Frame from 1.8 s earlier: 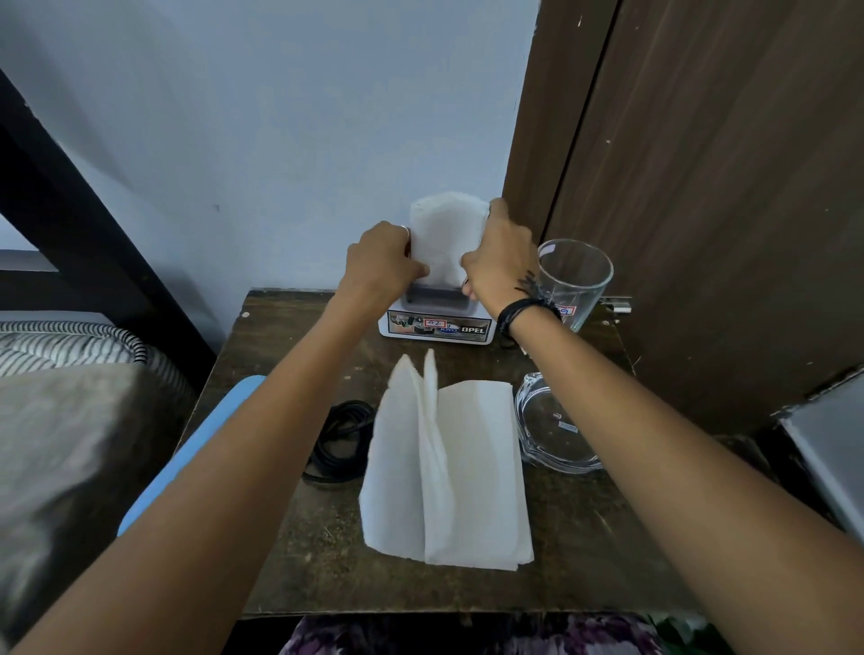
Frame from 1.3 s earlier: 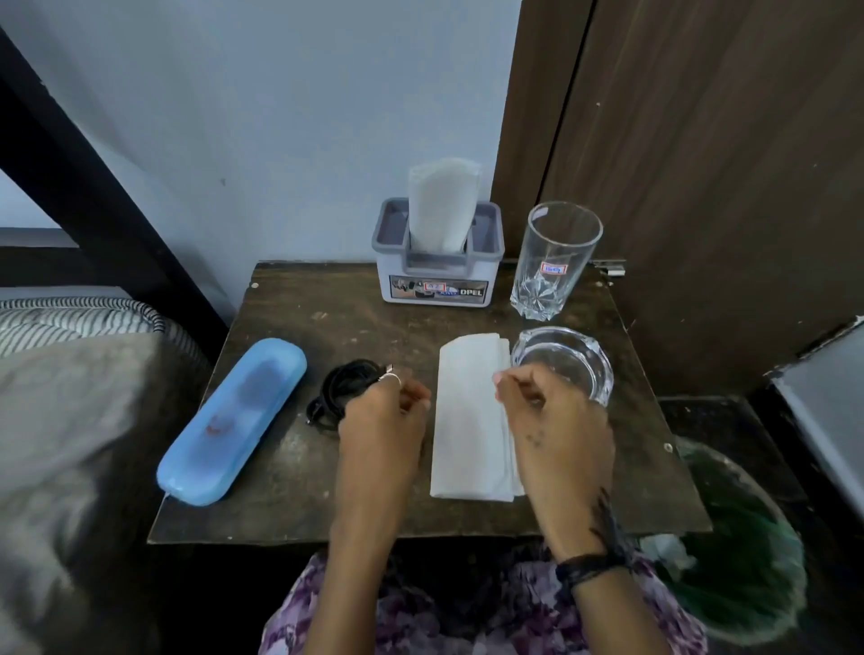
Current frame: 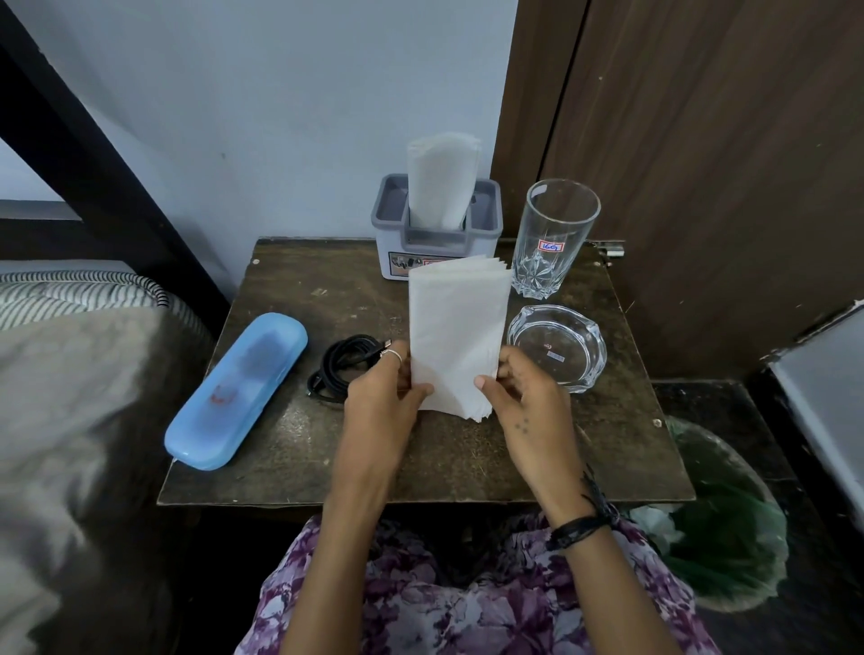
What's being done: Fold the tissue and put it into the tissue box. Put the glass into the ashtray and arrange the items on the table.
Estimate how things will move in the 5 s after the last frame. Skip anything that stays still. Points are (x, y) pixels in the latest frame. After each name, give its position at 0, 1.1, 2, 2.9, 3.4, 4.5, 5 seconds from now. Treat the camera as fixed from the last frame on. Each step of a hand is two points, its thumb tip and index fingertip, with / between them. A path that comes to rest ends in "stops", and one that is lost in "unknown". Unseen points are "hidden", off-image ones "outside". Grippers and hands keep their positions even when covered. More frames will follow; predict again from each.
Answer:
folded white tissue: (456, 335) (455, 171) (442, 193) stops
clear drinking glass: (551, 240) (551, 240) (551, 240) (551, 240) (552, 235) (591, 295) (571, 305)
left hand: (428, 381)/(425, 349) (397, 220)/(409, 207) (431, 230)/(406, 202) (486, 336)/(494, 313) (563, 255)/(538, 207) (571, 335)/(559, 263) (546, 342)/(540, 272)
right hand: (475, 375)/(473, 361) (458, 221)/(477, 175) (452, 223)/(468, 188) (505, 314)/(496, 291) (534, 265)/(570, 223) (557, 342)/(593, 276) (538, 350)/(582, 293)

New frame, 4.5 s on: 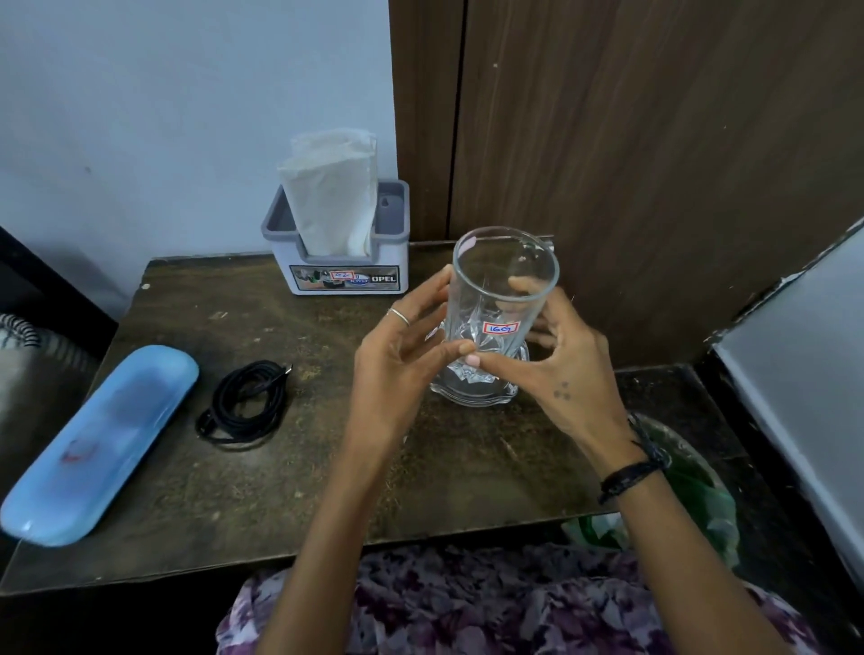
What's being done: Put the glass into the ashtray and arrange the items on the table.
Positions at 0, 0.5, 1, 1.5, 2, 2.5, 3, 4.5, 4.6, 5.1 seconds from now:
clear drinking glass: (494, 300) (482, 311) (483, 311) (483, 314) (479, 264) (477, 223) (473, 217) stops
glass ashtray: (477, 375) (477, 375) (477, 375) (477, 365) (478, 309) (474, 265) (468, 261) (475, 270) stops
grey plastic tissue box: (340, 253) (340, 253) (340, 253) (340, 253) (340, 253) (340, 253) (340, 253) (355, 252) (359, 253) (361, 256)
left hand: (476, 346)/(455, 267) (460, 353)/(442, 278) (462, 364)/(441, 283) (452, 400)/(432, 330) (457, 341)/(432, 287) (458, 305)/(442, 268) (452, 299)/(451, 267) (347, 287)/(297, 237) (351, 286)/(300, 241) (265, 323)/(255, 288)
right hand: (462, 355)/(501, 278) (449, 364)/(496, 296) (459, 381)/(494, 295) (485, 401)/(505, 310) (492, 338)/(507, 272) (485, 288)/(509, 244) (486, 284)/(503, 244) (394, 274)/(400, 271) (396, 277)/(402, 271) (301, 334)/(304, 308)

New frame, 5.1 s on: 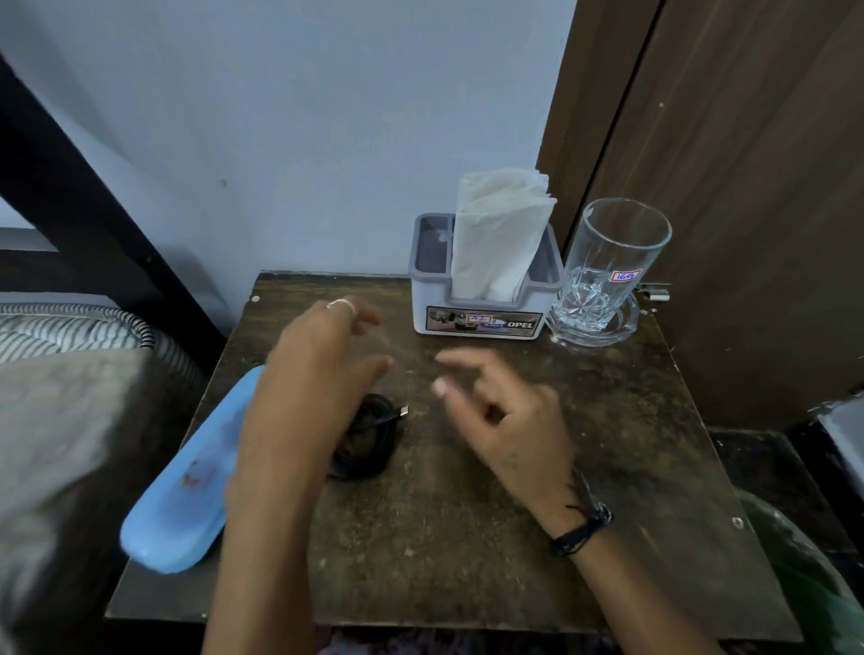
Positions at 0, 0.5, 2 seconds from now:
coiled black cable: (365, 436) (366, 383) (364, 306)
blue plastic case: (189, 479) (189, 479) (268, 389)
left hand: (386, 357)/(378, 318) (343, 372)/(333, 361) (240, 361)/(224, 352)
right hand: (437, 380)/(437, 349) (359, 415)/(358, 390) (205, 487)/(230, 387)

